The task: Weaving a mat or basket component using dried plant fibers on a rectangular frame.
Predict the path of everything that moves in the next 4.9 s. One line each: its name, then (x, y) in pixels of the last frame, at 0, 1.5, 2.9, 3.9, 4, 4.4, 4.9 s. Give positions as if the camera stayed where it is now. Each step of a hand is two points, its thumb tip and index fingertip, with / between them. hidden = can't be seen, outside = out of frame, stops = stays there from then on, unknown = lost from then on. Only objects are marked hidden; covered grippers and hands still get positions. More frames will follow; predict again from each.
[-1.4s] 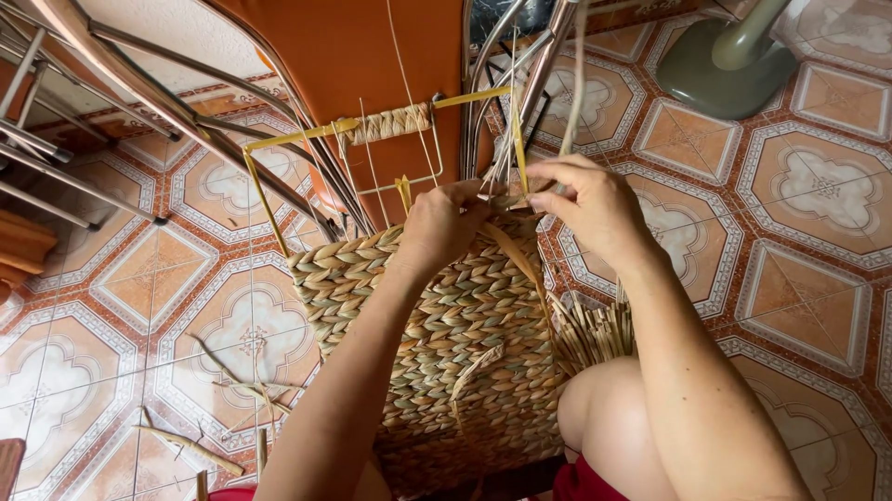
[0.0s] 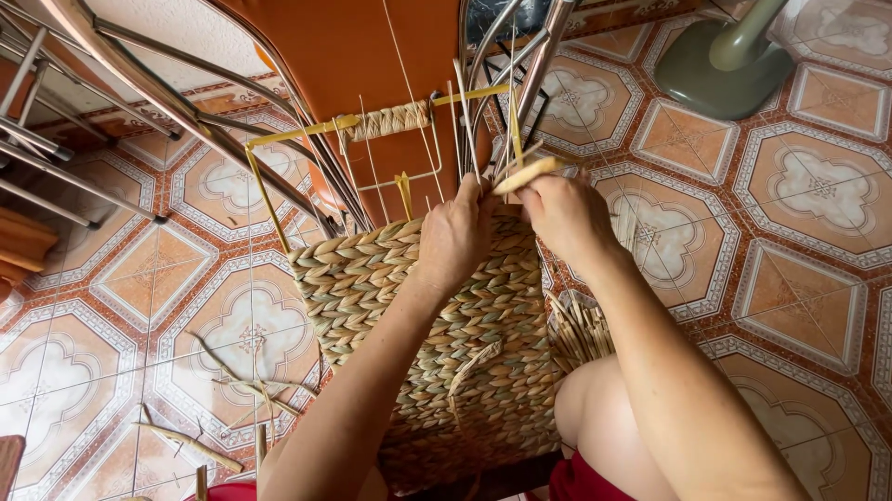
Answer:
tan dried fiber strand: hidden hidden (550, 274) (544, 292) (545, 286) (531, 207) (546, 212)
greenish dried fiber strand: (527, 174) (515, 206) (525, 167) (550, 149) (491, 154) (490, 155) (501, 171)
left hand: (489, 196)/(479, 201) (498, 183)/(493, 182) (513, 197)/(504, 213) (528, 195)/(514, 201) (522, 195)/(508, 195) (521, 191)/(509, 194) (505, 191)/(495, 182)
right hand: (520, 195)/(514, 175) (526, 246)/(533, 238) (536, 186)/(526, 181) (552, 198)/(543, 196) (536, 220)/(534, 219) (546, 205)/(539, 198) (518, 198)/(514, 195)

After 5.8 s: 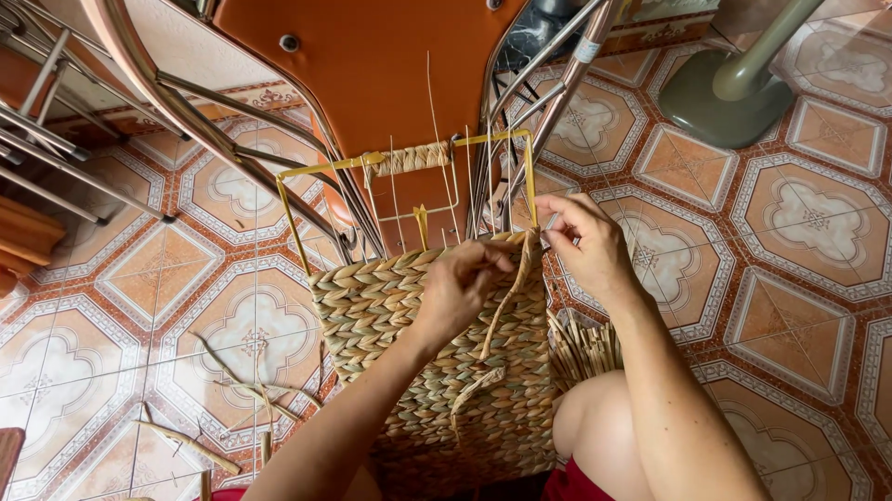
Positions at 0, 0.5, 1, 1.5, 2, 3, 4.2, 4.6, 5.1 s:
pale dried fiber strand: (474, 385) (474, 385) (474, 385) (474, 385) (474, 363) (440, 298) (445, 341) (450, 333) (472, 340)
tan dried fiber strand: (510, 292) (477, 297) (481, 291) (485, 286) (488, 282) (468, 329) hidden (460, 198) (502, 236)
greenish dried fiber strand: (546, 230) (488, 205) (474, 232) hidden hidden hidden hidden hidden hidden
left hand: (489, 271)/(509, 268) (487, 238)/(498, 229) (520, 253)/(524, 226) (472, 276)/(462, 258) (497, 368)/(496, 354) (510, 234)/(497, 229) (462, 238)/(460, 232) (425, 194)/(466, 218) (503, 249)/(500, 249)
right hand: (549, 232)/(538, 206) (522, 225)/(518, 217) (521, 225)/(510, 222) (519, 215)/(518, 212) (525, 214)/(521, 210) (532, 229)/(530, 223) (519, 221)/(511, 215) (503, 221)/(502, 217) (503, 221)/(497, 222)

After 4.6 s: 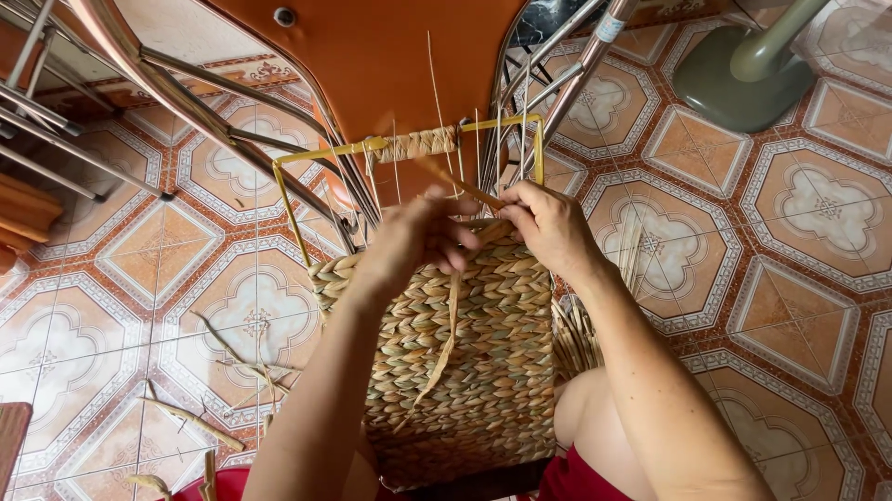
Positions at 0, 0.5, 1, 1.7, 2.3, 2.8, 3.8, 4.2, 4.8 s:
pale dried fiber strand: (452, 327) (474, 334) (482, 342) (443, 224) (397, 217) (478, 238) (362, 301) (418, 260) (380, 326)
tan dried fiber strand: (463, 185) (506, 225) (489, 252) hidden hidden hidden (477, 235) (432, 210) (476, 229)
left hand: (426, 182)/(469, 208) (507, 240)/(503, 239) (489, 258)/(463, 207) (467, 220)/(450, 205) (472, 216)/(476, 211) (478, 257)/(477, 210) (456, 255)/(437, 252) (461, 248)/(434, 234) (486, 257)/(482, 254)
right hand: (506, 210)/(506, 206) (506, 209)/(501, 210) (495, 201)/(494, 198) (484, 213)/(487, 211) (499, 205)/(488, 204) (482, 208)/(475, 211) (500, 202)/(498, 200) (474, 219)/(473, 219) (476, 213)/(469, 214)

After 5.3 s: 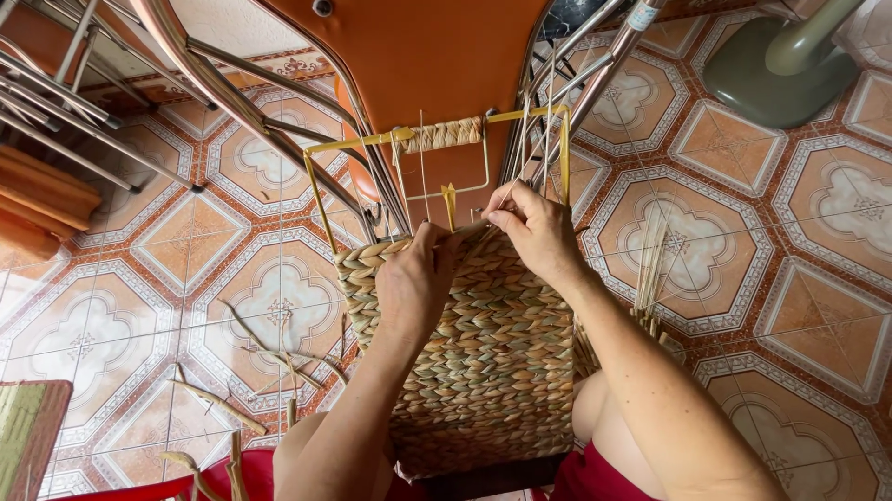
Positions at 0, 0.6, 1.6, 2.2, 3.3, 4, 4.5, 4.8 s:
metal scissors: hidden hidden hidden (580, 301) (537, 208) (614, 215) hidden hidden
pale dried fiber strand: (453, 239) hidden hidden hidden (442, 276) (442, 276) hidden hidden
left hand: (452, 238)/(441, 243) (485, 222)/(476, 210) (492, 205)/(489, 204) (484, 206)/(477, 208) (468, 150)/(459, 147) (451, 173)/(446, 176) (458, 236)/(457, 235) (459, 236)/(457, 236)
right hand: (489, 214)/(491, 213) (491, 212)/(492, 203) (561, 320)/(561, 306) (592, 314)/(575, 292) (528, 248)/(546, 199) (573, 201)/(593, 175) (569, 269)/(564, 257) (567, 272)/(562, 266)

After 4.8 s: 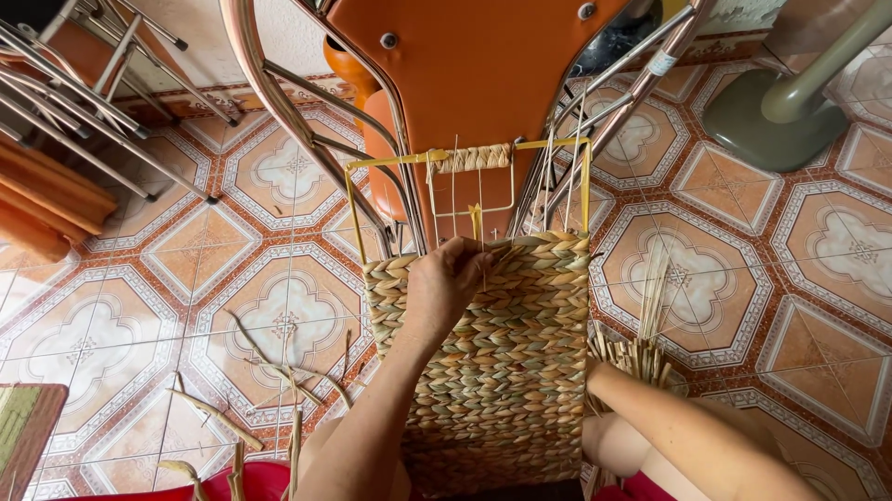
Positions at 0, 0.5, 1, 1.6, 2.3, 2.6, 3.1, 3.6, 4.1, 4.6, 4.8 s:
pale dried fiber strand: hidden hidden hidden (498, 266) (397, 307) (477, 255) (413, 232) (403, 227) (409, 235) (377, 267) (376, 270)
thin pale stick: hidden hidden (638, 251) (535, 247) (500, 242) (465, 215) (490, 207) (497, 230) (507, 229) (513, 238) (506, 236)
left hand: (484, 258)/(481, 258) (485, 256)/(478, 254) (485, 262)/(478, 258) (496, 267)/(483, 267) (480, 249)/(477, 247) (474, 248)/(463, 249) (484, 265)/(480, 250) (470, 231)/(477, 236) (489, 242)/(474, 243) (464, 253)/(450, 258) (504, 289)/(463, 274)
right hand: (576, 299)/(571, 293) (578, 300)/(574, 300) (637, 213)/(629, 219) (534, 229)/(525, 227) (512, 243)/(510, 240) (499, 251)/(500, 241) (500, 242)/(504, 239) (503, 242)/(498, 236) (509, 239)/(507, 234) (506, 233)/(501, 230) (523, 207)/(519, 210)

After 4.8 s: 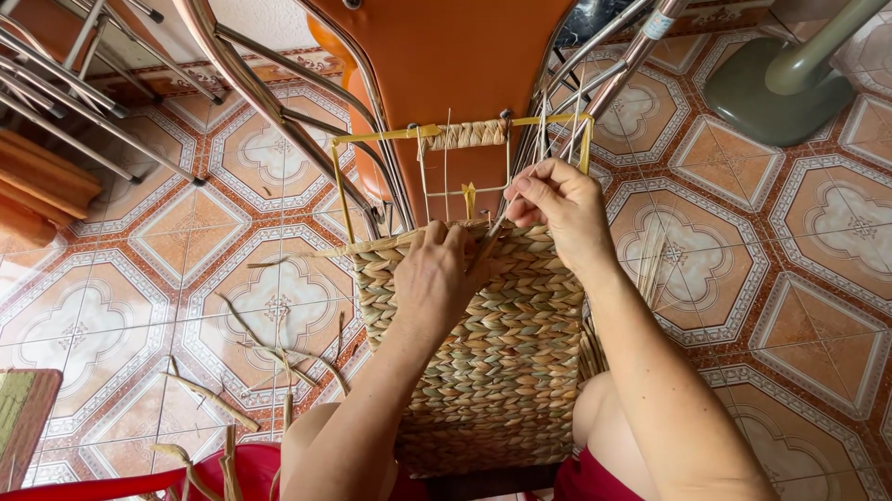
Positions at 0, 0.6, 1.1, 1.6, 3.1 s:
pale dried fiber strand: (369, 246) (385, 243) (377, 250) (355, 255) (450, 299)
left hand: (502, 266)/(460, 251) (505, 260)/(482, 263) (474, 235)/(469, 212) (464, 221)/(453, 223) (465, 209)/(467, 204)
right hand: (522, 180)/(517, 184) (499, 192)/(497, 201) (490, 201)/(495, 201) (474, 225)/(474, 216) (493, 229)/(482, 215)

